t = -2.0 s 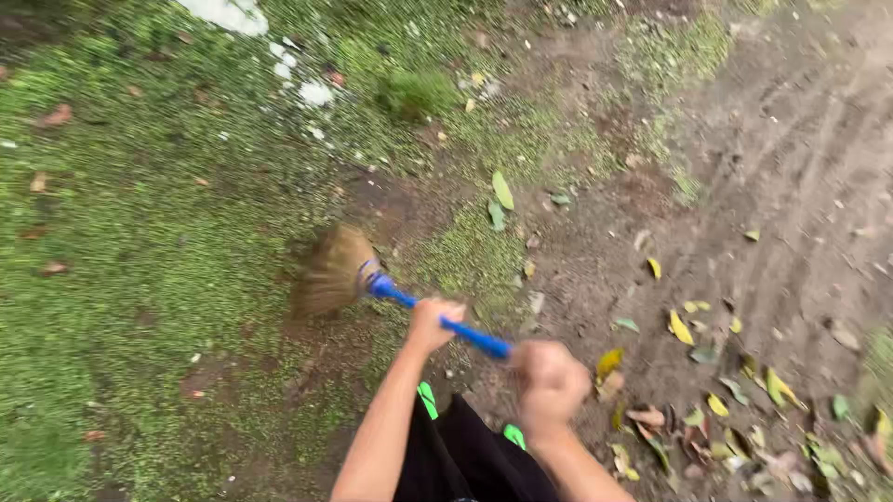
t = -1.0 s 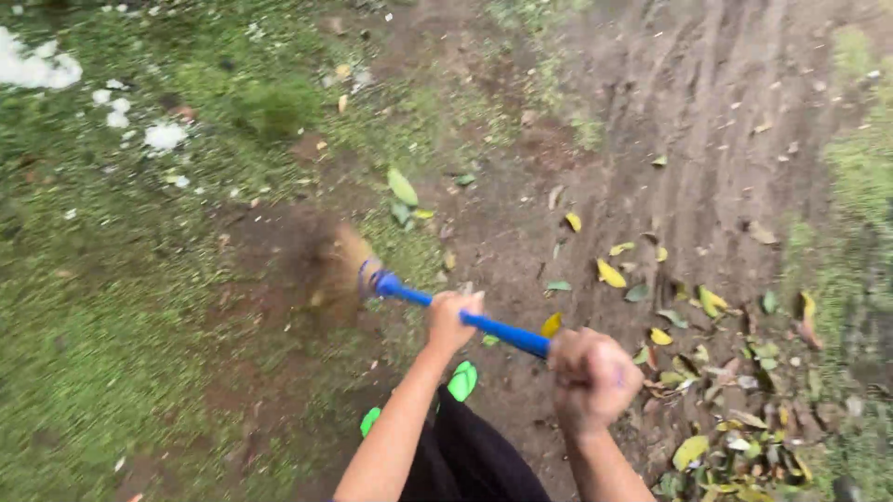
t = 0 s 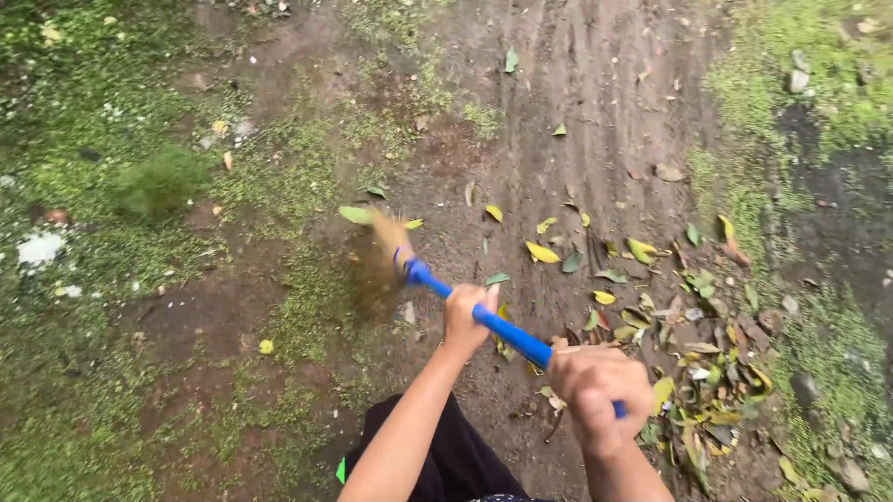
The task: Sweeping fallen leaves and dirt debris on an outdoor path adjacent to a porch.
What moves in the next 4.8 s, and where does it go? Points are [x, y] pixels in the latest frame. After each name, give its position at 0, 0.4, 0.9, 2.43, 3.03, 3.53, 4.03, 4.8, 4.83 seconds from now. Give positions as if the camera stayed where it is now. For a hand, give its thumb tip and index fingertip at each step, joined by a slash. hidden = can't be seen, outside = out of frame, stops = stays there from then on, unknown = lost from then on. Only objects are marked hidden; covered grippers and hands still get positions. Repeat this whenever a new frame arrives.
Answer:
straw broom with blue handle: [449, 294] [526, 232] [519, 319] [610, 445] [709, 439] [745, 318] [752, 434] [803, 386] [808, 396]
pile of fallen leaves: [684, 342] [684, 342] [684, 342] [684, 342] [684, 342] [848, 364] [808, 368] [846, 349] [845, 344]
left hand: [494, 290]/[481, 310] [561, 230]/[544, 247] [547, 303]/[521, 317] [681, 433]/[655, 450] [741, 364]/[732, 365] [813, 333]/[801, 340] unknown
right hand: [588, 386]/[580, 404] [677, 440]/[628, 345] [563, 353]/[539, 341] [579, 413]/[577, 417] [664, 409]/[661, 412] [689, 292]/[685, 301] [760, 418]/[755, 423] [843, 382]/[833, 393] [841, 390]/[831, 401]

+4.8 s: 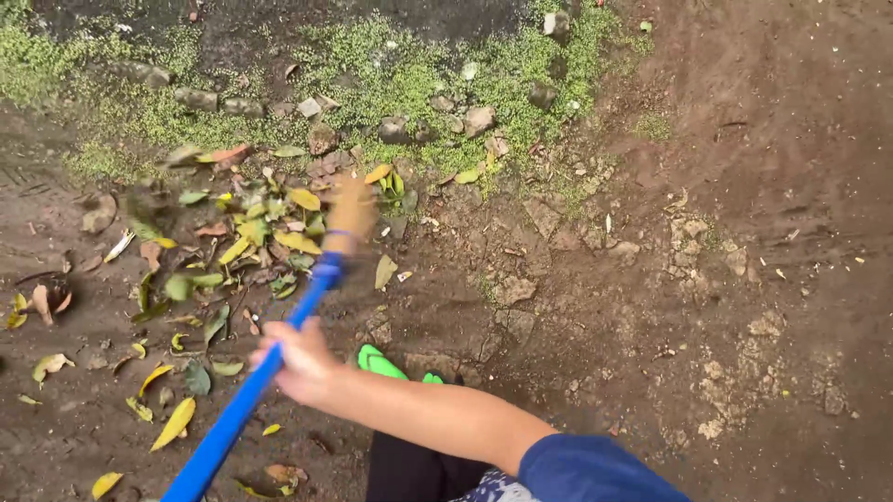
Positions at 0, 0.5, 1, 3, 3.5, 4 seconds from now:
straw broom with blue handle: [294, 323] [283, 290] [343, 169] [180, 219] [61, 213] [228, 223]
pile of fallen leaves: [251, 237] [185, 203] [170, 103] [12, 129] outside outside
left hand: [241, 482]/[244, 490] [199, 338]/[216, 345] [165, 177]/[172, 191] unknown
right hand: [269, 325]/[291, 323] [278, 287]/[289, 288] [334, 189]/[348, 191] [155, 221]/[170, 220] [39, 224]/[60, 220] [234, 243]/[247, 240]

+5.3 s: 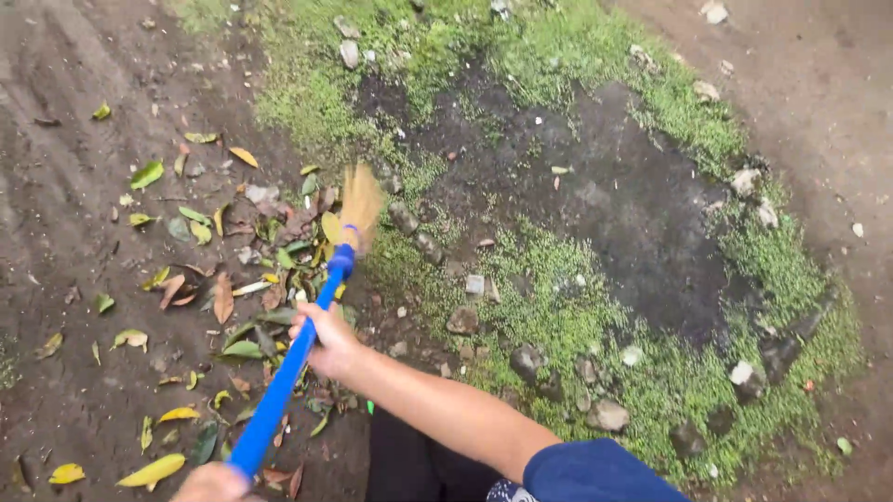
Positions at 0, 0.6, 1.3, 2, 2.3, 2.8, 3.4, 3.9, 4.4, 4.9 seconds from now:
straw broom with blue handle: [317, 312] [264, 250] [266, 212] [205, 244] [175, 249] [327, 342] [256, 192] [192, 122] [255, 127] [176, 91]
pile of fallen leaves: [265, 272] [208, 222] [173, 173] [183, 185] [207, 235] [207, 235] [182, 210] [106, 110] [114, 102] [81, 60]
left hand: [261, 423]/[282, 441] [188, 258]/[194, 262] [141, 221]/[146, 226] unknown
right hand: [301, 305]/[313, 308] [263, 260]/[272, 263] [271, 225]/[280, 227] [181, 247]/[194, 250] [253, 340]/[252, 354] [301, 331]/[283, 328] [257, 123]/[282, 115] outside outside outside

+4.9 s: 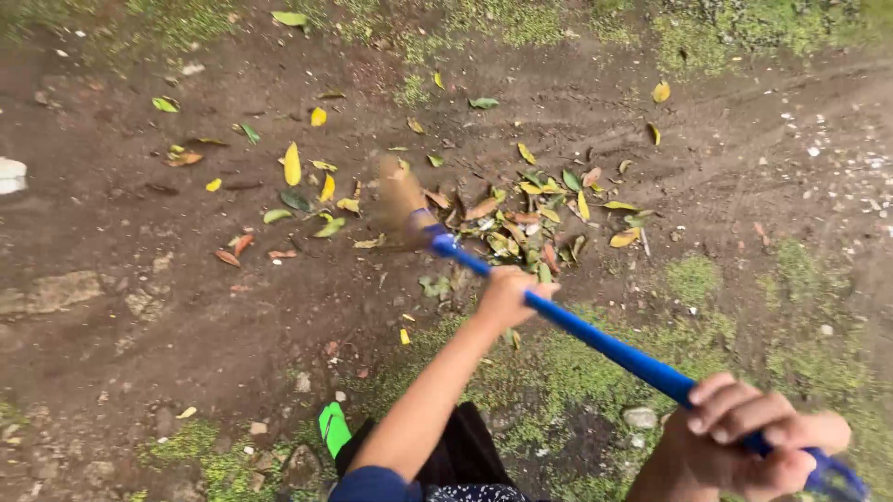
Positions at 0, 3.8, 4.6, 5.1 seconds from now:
straw broom with blue handle: [505, 283] outside outside outside
pile of fallen leaves: [523, 223] [330, 4] outside [538, 189]
left hand: [553, 294]/[529, 304] outside/[240, 17] [425, 4]/[406, 22] [338, 2]/[323, 11]

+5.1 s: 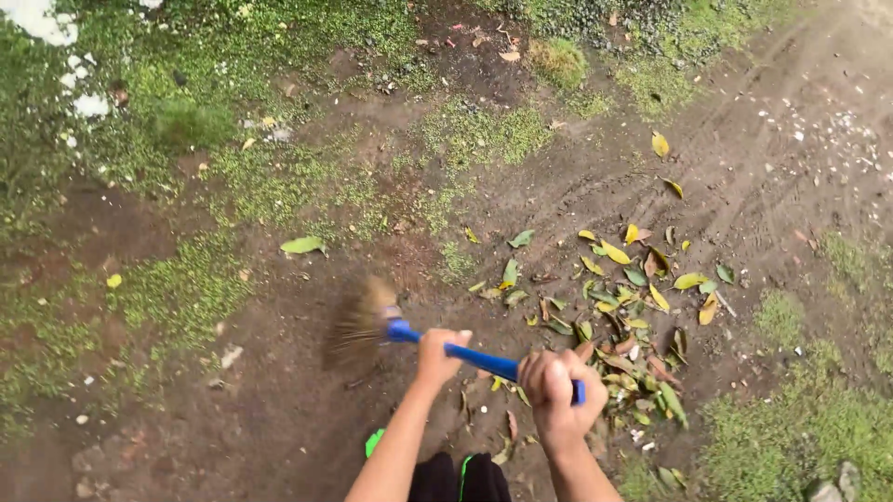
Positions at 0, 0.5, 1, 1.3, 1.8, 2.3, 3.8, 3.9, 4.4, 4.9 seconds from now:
straw broom with blue handle: [437, 346] [407, 245] [417, 215] [465, 172] [461, 182] [540, 170] [741, 257] [771, 281] [706, 359] [551, 349]
pile of fallen leaves: [621, 321] [621, 321] [621, 321] [621, 321] [621, 321] [621, 321] [705, 231] [720, 235] [702, 297] [702, 297]
left hand: [472, 333]/[458, 348] [450, 265]/[438, 271] [452, 238]/[434, 253] [512, 210]/[488, 223] [487, 217]/[470, 229] [574, 223]/[565, 217] [732, 334]/[706, 317] [768, 368]/[737, 343] [720, 377]/[706, 368] [619, 283]/[600, 274]
right hand: [560, 361]/[556, 388] [543, 307]/[541, 335] [501, 213]/[495, 233] [620, 181]/[606, 208] [530, 161]/[518, 186] [692, 247]/[675, 272] [824, 359]/[792, 373] outside [639, 433]/[625, 418] [535, 371]/[531, 365]

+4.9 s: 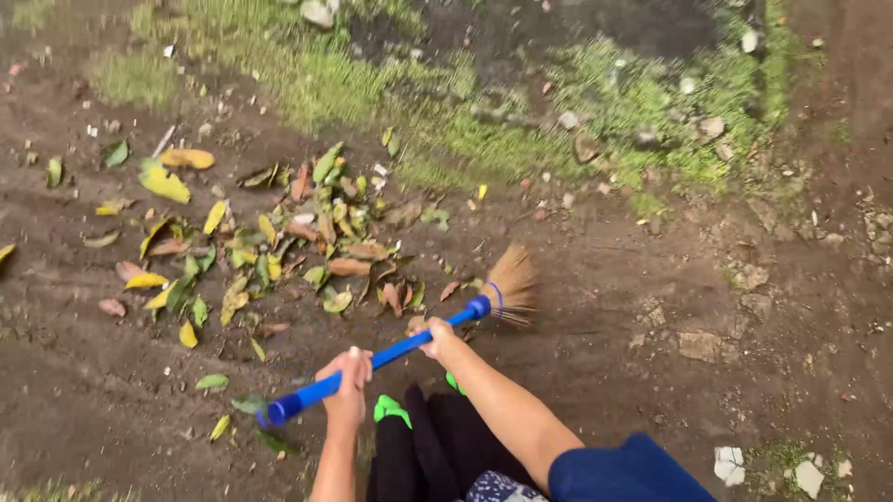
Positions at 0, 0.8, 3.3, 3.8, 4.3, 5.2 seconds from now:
straw broom with blue handle: [426, 336] [331, 351] [285, 196] [304, 192] [241, 124] [276, 79]
pile of fallen leaves: [272, 244] [201, 228] [220, 142] [169, 101] [156, 87] outside
left hand: [353, 348]/[358, 374] [163, 425]/[146, 458] unknown
right hand: [422, 316]/[418, 321] [320, 342]/[325, 351] [273, 178]/[279, 185] [297, 191]/[306, 199] [221, 113]/[231, 120] [268, 117]/[281, 126]

